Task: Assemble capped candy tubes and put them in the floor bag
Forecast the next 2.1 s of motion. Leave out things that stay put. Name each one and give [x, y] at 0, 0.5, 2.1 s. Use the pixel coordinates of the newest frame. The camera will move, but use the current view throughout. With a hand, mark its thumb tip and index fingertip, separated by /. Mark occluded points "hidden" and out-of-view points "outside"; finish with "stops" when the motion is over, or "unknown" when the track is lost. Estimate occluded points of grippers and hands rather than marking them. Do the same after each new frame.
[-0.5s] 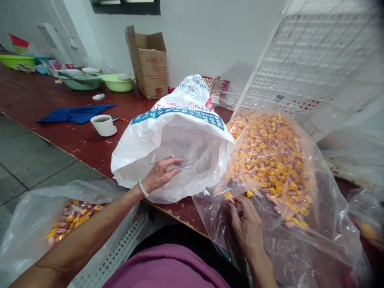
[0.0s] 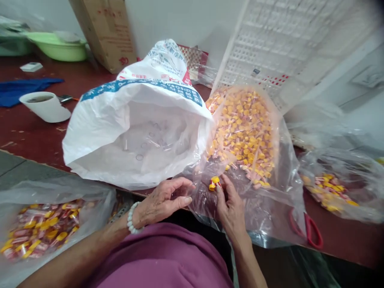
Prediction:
pink candy with yellow cap: [212, 186] [212, 197] [133, 145]
clear plastic tube: [185, 191] [204, 200] [128, 147]
left hand: [191, 199]/[195, 192] [212, 209]/[208, 207] [144, 149]/[144, 142]
right hand: [219, 188]/[220, 175] [215, 203]/[216, 198] [224, 182]/[221, 176]

